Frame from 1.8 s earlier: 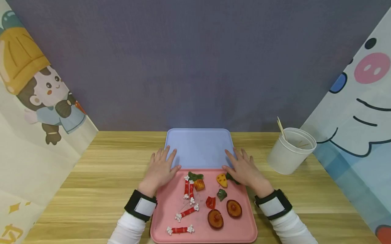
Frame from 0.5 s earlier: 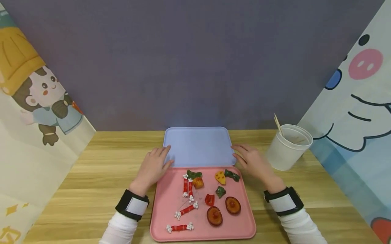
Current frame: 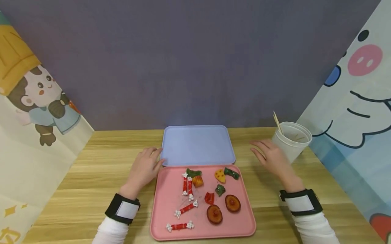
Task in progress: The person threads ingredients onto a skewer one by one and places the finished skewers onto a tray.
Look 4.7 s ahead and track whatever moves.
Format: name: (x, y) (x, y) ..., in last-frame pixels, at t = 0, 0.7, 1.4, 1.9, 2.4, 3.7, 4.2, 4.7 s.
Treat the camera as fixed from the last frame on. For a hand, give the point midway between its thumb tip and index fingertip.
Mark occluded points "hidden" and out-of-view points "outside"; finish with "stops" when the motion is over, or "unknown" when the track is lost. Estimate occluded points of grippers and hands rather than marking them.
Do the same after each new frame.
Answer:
thin wooden skewer: hidden hidden hidden (295, 141) (296, 141) (325, 144) (283, 142) (234, 148)
left hand: (163, 155) (149, 157) (142, 157) (142, 157) (145, 155) (166, 139) (185, 135) (214, 148)
right hand: (254, 147) (286, 149) (308, 142) (303, 142) (307, 140) (344, 137) (298, 135) (257, 137)

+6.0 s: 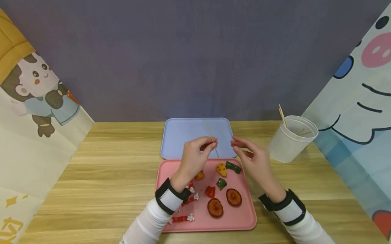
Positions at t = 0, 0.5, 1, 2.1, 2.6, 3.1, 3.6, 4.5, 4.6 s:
thin wooden skewer: (213, 142) (212, 139) (215, 137) (248, 140) (251, 140) (251, 140) (244, 138) (225, 138) (222, 140)
brown toy mushroom: (234, 197) (234, 197) (234, 197) (234, 197) (237, 199) (235, 198) (224, 178) (194, 149) (191, 146)
left hand: (220, 144) (221, 144) (225, 148) (242, 201) (237, 206) (237, 203) (229, 180) (198, 151) (195, 147)
right hand: (236, 144) (230, 162) (238, 160) (271, 160) (275, 160) (275, 159) (269, 154) (254, 149) (252, 149)

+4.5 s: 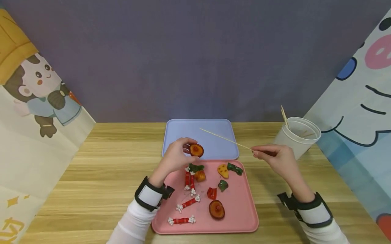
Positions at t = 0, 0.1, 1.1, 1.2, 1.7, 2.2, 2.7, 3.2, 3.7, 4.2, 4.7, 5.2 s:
thin wooden skewer: (227, 139) (224, 141) (223, 144) (223, 144) (221, 145) (217, 144) (215, 144) (213, 146) (210, 146) (209, 146) (208, 148) (206, 149)
brown toy mushroom: (196, 150) (193, 147) (190, 141) (190, 141) (191, 141) (195, 140) (200, 141) (206, 145) (211, 147) (216, 150) (220, 152) (223, 155)
left hand: (200, 152) (197, 148) (189, 140) (190, 140) (191, 140) (194, 139) (199, 142) (205, 145) (209, 147) (215, 150) (219, 152) (222, 155)
right hand: (256, 151) (254, 151) (253, 150) (253, 151) (251, 152) (248, 153) (245, 155) (242, 156) (240, 156) (238, 157) (238, 159) (236, 160)

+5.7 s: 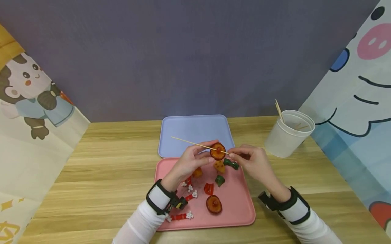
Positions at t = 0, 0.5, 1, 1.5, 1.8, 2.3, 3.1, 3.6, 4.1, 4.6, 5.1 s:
thin wooden skewer: (202, 146) (205, 145) (219, 142) (232, 141) (239, 142) (242, 142) (234, 139) (228, 135) (222, 131) (215, 129) (213, 131)
brown toy mushroom: (218, 151) (222, 151) (235, 149) (247, 149) (253, 150) (254, 150) (248, 147) (243, 143) (237, 139) (231, 137) (229, 138)
small green pepper piece: (220, 180) (220, 180) (220, 180) (220, 180) (220, 180) (223, 180) (222, 175) (212, 154) (196, 139) (182, 124) (182, 120)
left hand: (217, 151) (217, 153) (224, 167) (226, 178) (226, 182) (224, 180) (224, 179) (213, 156) (197, 139) (182, 124) (182, 120)
right hand: (231, 155) (235, 153) (249, 152) (262, 153) (267, 155) (269, 154) (262, 151) (258, 147) (251, 142) (245, 140) (243, 142)

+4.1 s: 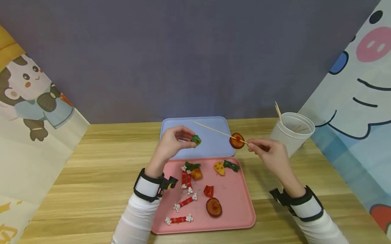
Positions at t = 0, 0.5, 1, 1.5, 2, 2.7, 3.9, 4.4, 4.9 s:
thin wooden skewer: (222, 133) (215, 131) (213, 133) stops
brown toy mushroom: (237, 141) (231, 138) (229, 140) (229, 140) (229, 140) (230, 140) (231, 143) stops
small green pepper piece: (196, 140) (182, 126) (182, 122) (184, 122) (185, 122) (185, 123) (188, 125) (192, 127) (200, 131)
left hand: (197, 141) (182, 125) (182, 121) (183, 122) (184, 122) (184, 122) (186, 124) (190, 128) (198, 132)
right hand: (251, 144) (246, 142) (243, 143) (243, 143) (244, 144) (244, 144) (246, 147) stops

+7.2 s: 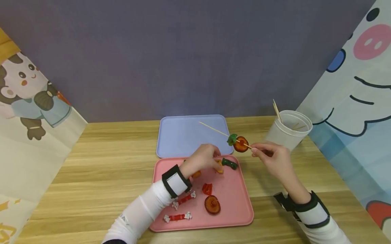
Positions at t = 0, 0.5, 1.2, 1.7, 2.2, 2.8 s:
thin wooden skewer: (226, 135) (238, 138) (243, 136) (241, 134) (236, 130) (227, 124)
brown toy mushroom: (241, 144) (252, 147) (255, 145) (253, 142) (249, 139) (242, 133)
small green pepper piece: (232, 140) (244, 142) (247, 140) (245, 138) (241, 134) (233, 128)
yellow spotted toy food wedge: (219, 167) (221, 167) (221, 167) (221, 161) (214, 148) (203, 130)
left hand: (224, 163) (222, 170) (221, 169) (225, 166) (218, 148) (206, 129)
right hand: (254, 149) (266, 151) (269, 150) (267, 147) (263, 143) (255, 138)

